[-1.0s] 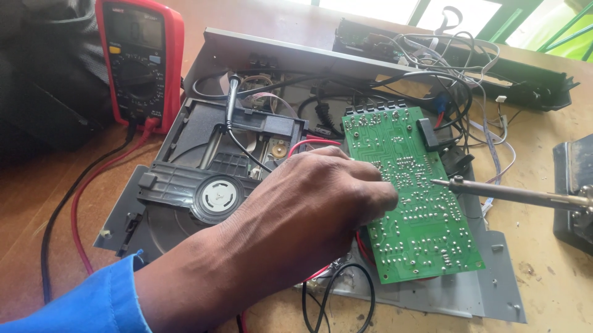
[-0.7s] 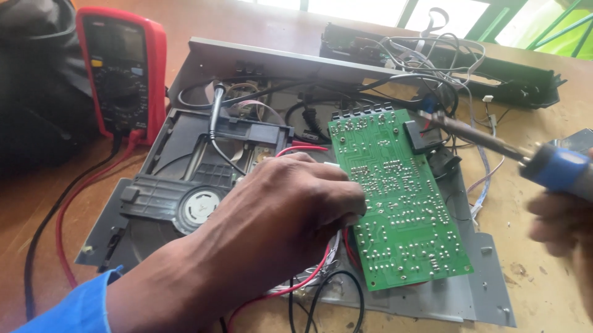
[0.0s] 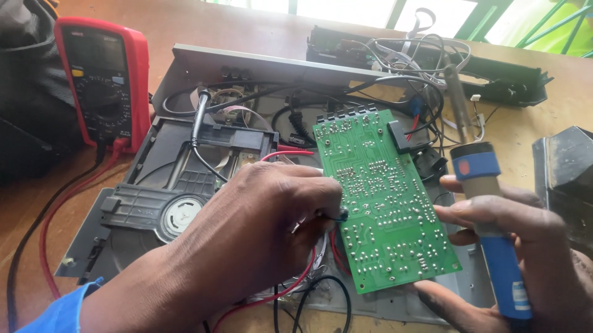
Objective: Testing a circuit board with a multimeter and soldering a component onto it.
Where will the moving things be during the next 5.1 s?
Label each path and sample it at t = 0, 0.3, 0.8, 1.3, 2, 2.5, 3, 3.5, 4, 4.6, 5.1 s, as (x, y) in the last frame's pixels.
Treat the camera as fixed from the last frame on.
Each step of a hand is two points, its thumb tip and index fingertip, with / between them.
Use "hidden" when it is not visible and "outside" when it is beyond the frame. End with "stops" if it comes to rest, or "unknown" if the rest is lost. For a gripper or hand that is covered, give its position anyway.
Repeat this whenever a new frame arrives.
blue-handled soldering iron: (478, 178) (493, 176) (497, 183) (497, 189) (490, 190) (487, 193) (458, 199) (447, 205) (447, 207) (446, 206) (470, 198)
green circuit board: (384, 199) (385, 197) (386, 194) (385, 194) (384, 193) (385, 194) (379, 192) (376, 195) (375, 194) (373, 194) (389, 197)
left hand: (310, 220)/(308, 231) (317, 223)/(326, 227) (320, 219)/(337, 223) (320, 219)/(332, 230) (325, 215)/(335, 225) (313, 219)/(334, 225) (312, 222)/(322, 242) (310, 222)/(314, 246) (294, 235)/(309, 247) (299, 230)/(305, 247) (310, 234)/(317, 238)
right hand: (404, 291)/(459, 201) (402, 283)/(481, 199) (400, 293)/(486, 215) (398, 298)/(478, 226) (395, 297)/(468, 229) (392, 293)/(467, 237) (392, 289)/(444, 248) (391, 293)/(437, 257) (392, 293)/(434, 258) (392, 298)/(433, 260) (421, 278)/(460, 233)

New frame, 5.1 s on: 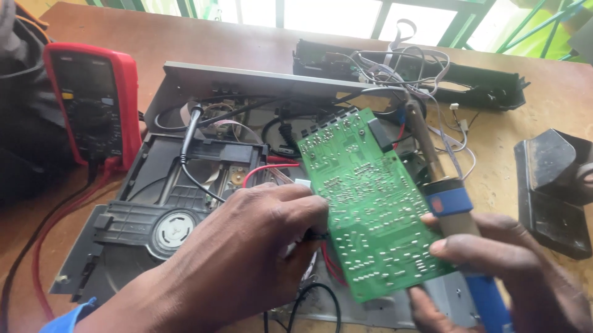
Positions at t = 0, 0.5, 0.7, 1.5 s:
blue-handled soldering iron: (450, 203) (492, 175) (520, 162) (522, 153)
green circuit board: (372, 205) (400, 195) (414, 184) (411, 167)
left hand: (298, 244)/(304, 248) (307, 252)/(348, 242) (307, 264)/(344, 238) (312, 260)/(348, 226)
right hand: (408, 283)/(442, 239) (470, 263)/(492, 224) (495, 251)/(509, 219) (496, 201)/(511, 207)

